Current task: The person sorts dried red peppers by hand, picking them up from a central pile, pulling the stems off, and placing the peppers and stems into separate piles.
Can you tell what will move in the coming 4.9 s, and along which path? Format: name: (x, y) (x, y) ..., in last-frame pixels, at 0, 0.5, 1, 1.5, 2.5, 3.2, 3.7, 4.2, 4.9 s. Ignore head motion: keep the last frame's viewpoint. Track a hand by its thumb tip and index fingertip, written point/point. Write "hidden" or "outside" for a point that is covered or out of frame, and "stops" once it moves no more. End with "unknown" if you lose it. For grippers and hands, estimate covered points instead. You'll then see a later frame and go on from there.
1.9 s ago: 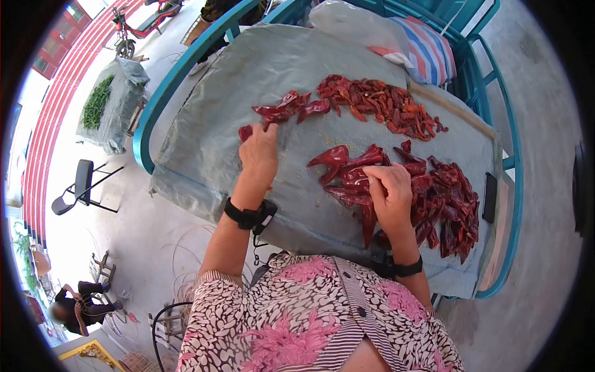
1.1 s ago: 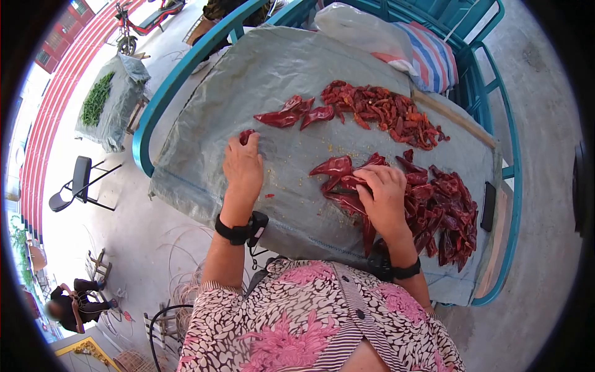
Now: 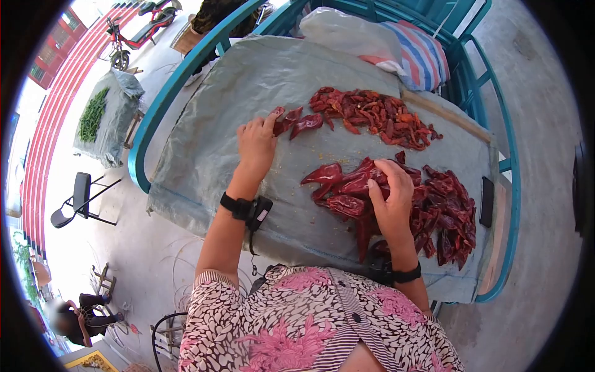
broad dried red pepper: (280, 126) (301, 142) (342, 175) (342, 175) (342, 175) (322, 171) (278, 127) (274, 121) (274, 121)
pointed dried red pepper: (308, 124) (308, 124) (311, 122) (350, 145) (336, 148) stops
curved dried red pepper: hidden hidden hidden hidden hidden (308, 185) (291, 149) stops
long dried red pepper: hidden hidden hidden hidden hidden hidden (280, 144) (275, 156) (275, 156)
left hand: (268, 138)/(275, 114) (327, 200)/(349, 171) (320, 150)/(324, 127) (330, 171)/(346, 153) (309, 177)/(320, 158) (310, 177)/(320, 156) (274, 142)/(272, 132) (297, 174)/(299, 155) (300, 157)/(315, 136)
right hand: (371, 184)/(378, 162) (365, 187)/(359, 172) (394, 181)/(397, 165) (389, 181)/(391, 165) (385, 184)/(385, 170) (406, 209)/(407, 197) (404, 221)/(403, 212) (399, 220)/(397, 211) (397, 219)/(395, 211)

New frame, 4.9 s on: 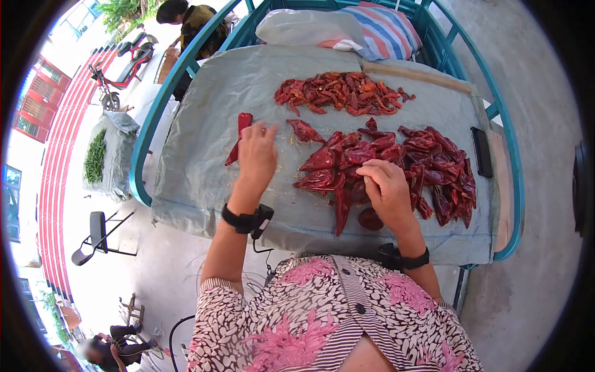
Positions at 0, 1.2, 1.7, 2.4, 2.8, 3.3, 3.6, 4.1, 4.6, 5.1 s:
pointed dried red pepper: (305, 131) (229, 137) (226, 147) stops
tapered dried red pepper: (320, 159) (320, 159) (321, 159) (232, 160) (232, 160) (232, 160) hidden hidden hidden hidden
wrinkled dried red pepper: (317, 179) (317, 179) (317, 179) (311, 178) (241, 180) stops
large dried red pepper: hidden hidden hidden (319, 150) (318, 154) (311, 162) (246, 147) (229, 163) stops
slender dried red pepper: hidden hidden hidden hidden hidden hidden (318, 148) (316, 150) (319, 150) (264, 149)
left hand: (269, 145)/(277, 123) (224, 145)/(221, 130) (310, 167)/(312, 150) (302, 186)/(303, 167) (242, 174)/(234, 157) (301, 182)/(296, 156) (248, 163)/(234, 144) (285, 180)/(283, 161) (308, 168)/(309, 148) (262, 159)/(256, 142)
right hand: (368, 179)/(362, 172) (362, 176)/(356, 170) (352, 173)/(346, 166) (322, 183)/(317, 167) (332, 159)/(326, 136) (323, 165)/(317, 148) (336, 142)/(335, 119) (334, 142)/(330, 136) (334, 146)/(324, 138) (349, 128)/(340, 118)

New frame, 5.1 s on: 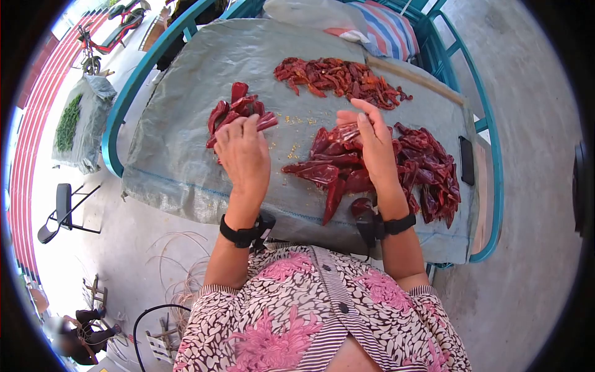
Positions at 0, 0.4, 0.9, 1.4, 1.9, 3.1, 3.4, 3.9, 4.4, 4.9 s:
slender dried red pepper: (265, 122) (250, 131) (250, 131) (250, 131) (250, 131) (250, 131) (250, 131) (250, 131) hidden hidden
slender dried red pepper: (346, 133) (304, 136) hidden hidden hidden hidden hidden hidden hidden hidden
long dried red pepper: (313, 173) (313, 173) (316, 168) (239, 129) (252, 106) hidden hidden hidden hidden hidden
dark dried red pepper: hidden hidden hidden (308, 169) (303, 167) (280, 98) stops
glossy dried red pepper: hidden hidden hidden hidden hidden (327, 144) (255, 107) (248, 108) stops
stubby dried red pepper: hidden hidden hidden hidden hidden hidden hidden (320, 148) (258, 121) (258, 121)
small dried red pepper: hidden hidden hidden hidden hidden (318, 138) (318, 138) (318, 138) (318, 138) (297, 109)
left hand: (261, 132)/(258, 112) (298, 149)/(292, 130) (304, 169)/(307, 148) (242, 137)/(234, 122) (251, 112)/(245, 96) (305, 161)/(311, 143) (256, 120)/(252, 101) (313, 163)/(314, 137) (315, 166)/(322, 151) (299, 147)/(300, 122)
right hand: (363, 113)/(352, 102) (329, 141)/(330, 123) (336, 179)/(331, 164) (329, 180)/(326, 160) (327, 176)/(322, 166) (333, 159)/(335, 143) (342, 152)/(344, 132) (329, 160)/(327, 140) (355, 150)/(361, 130) (348, 149)/(344, 138)

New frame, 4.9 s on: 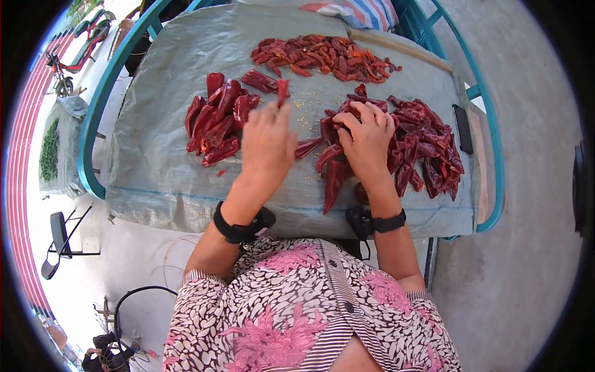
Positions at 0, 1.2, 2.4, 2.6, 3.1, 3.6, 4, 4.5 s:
left hand: (290, 133)/(288, 106) (325, 135)/(330, 112) (284, 113)/(276, 84) (272, 105)/(268, 73) (298, 126)/(304, 103) (309, 131)/(310, 109) (268, 125)/(257, 100) (267, 138)/(270, 119)
right hand: (343, 129)/(338, 117) (343, 127)/(339, 113) (379, 107)/(387, 93) (375, 106)/(384, 97) (374, 106)/(378, 98) (342, 124)/(345, 102) (353, 142)/(348, 119) (350, 136)/(347, 113)

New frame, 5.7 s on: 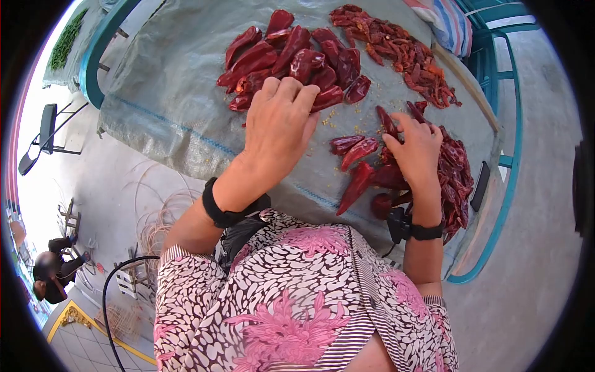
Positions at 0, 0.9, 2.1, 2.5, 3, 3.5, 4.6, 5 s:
long dried red pepper: (325, 98) (330, 60) (334, 67) (334, 67) hidden hidden hidden hidden
dark dried red pepper: (388, 122) (394, 107) hidden hidden hidden hidden hidden hidden
curved dried red pepper: hidden (421, 117) (389, 118) (360, 103) hidden hidden hidden hidden
slim bright red pepper: (359, 152) (359, 152) (359, 152) (359, 152) (388, 144) (372, 109) (374, 97) (374, 97)
dark dried red pepper: (345, 144) (345, 144) (345, 144) (345, 144) (356, 142) (358, 145) hidden hidden
left hand: (312, 117)/(318, 87) (326, 85)/(321, 51) (355, 125)/(376, 100) (336, 125)/(349, 97) (341, 148)/(356, 133) (342, 147)/(351, 133) (326, 129)/(333, 121) (321, 140)/(330, 133)
right hand: (391, 137)/(396, 118) (428, 132)/(434, 119) (406, 123)/(407, 106) (384, 141)/(387, 116) (405, 150)/(404, 133) (416, 144)/(426, 125) (420, 146)/(424, 126) (403, 180)/(407, 154)

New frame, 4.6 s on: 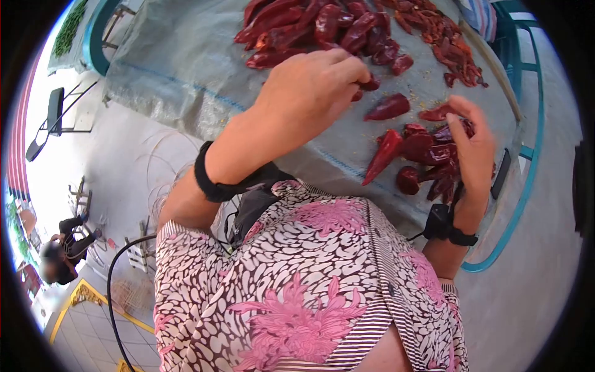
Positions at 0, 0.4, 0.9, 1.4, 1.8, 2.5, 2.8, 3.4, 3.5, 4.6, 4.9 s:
long bright red pepper: (383, 155) (383, 155) (392, 141) (396, 101) (408, 70) stops
plump dried red pepper: (416, 146) (416, 146) (425, 143) (418, 97) (418, 97) (418, 97) (418, 97) (418, 97) (418, 97) hidden hidden
small crumpled red pepper: hidden (415, 129) (415, 129) (413, 128) (429, 118) (394, 129) hidden hidden hidden hidden hidden
round dark red pepper: (408, 179) (408, 179) (408, 179) (408, 179) (408, 179) (416, 190) (418, 135) hidden hidden hidden hidden
pointed dried red pepper: hidden hidden (433, 151) (433, 151) (433, 151) (433, 151) (442, 148) (459, 131) (455, 106) hidden hidden
purplish dried pepper: hidden hidden hidden hidden hidden (449, 128) (449, 128) (449, 131) (447, 126) (423, 87) (423, 87)
slender dried red pepper: hidden hidden hidden hidden hidden hidden hidden hidden hidden (445, 112) (457, 119)
left hand: (353, 86)/(361, 78) (346, 100)/(356, 92) (368, 176)/(380, 165) (371, 142)/(380, 137) (367, 141)/(381, 135) (402, 189)/(413, 186) (399, 143)/(414, 125) (416, 154)/(438, 120) (411, 135)/(433, 98) (396, 124)/(416, 108) (395, 124)/(414, 111)
right hand: (450, 118)/(454, 98) (430, 154)/(435, 126) (441, 154)/(442, 135) (423, 138)/(426, 117) (444, 130)/(451, 113) (448, 152)/(461, 139) (441, 155)/(453, 145) (453, 140)/(461, 129) (462, 132)/(474, 120) (448, 115)/(457, 99) (474, 121)/(478, 108)

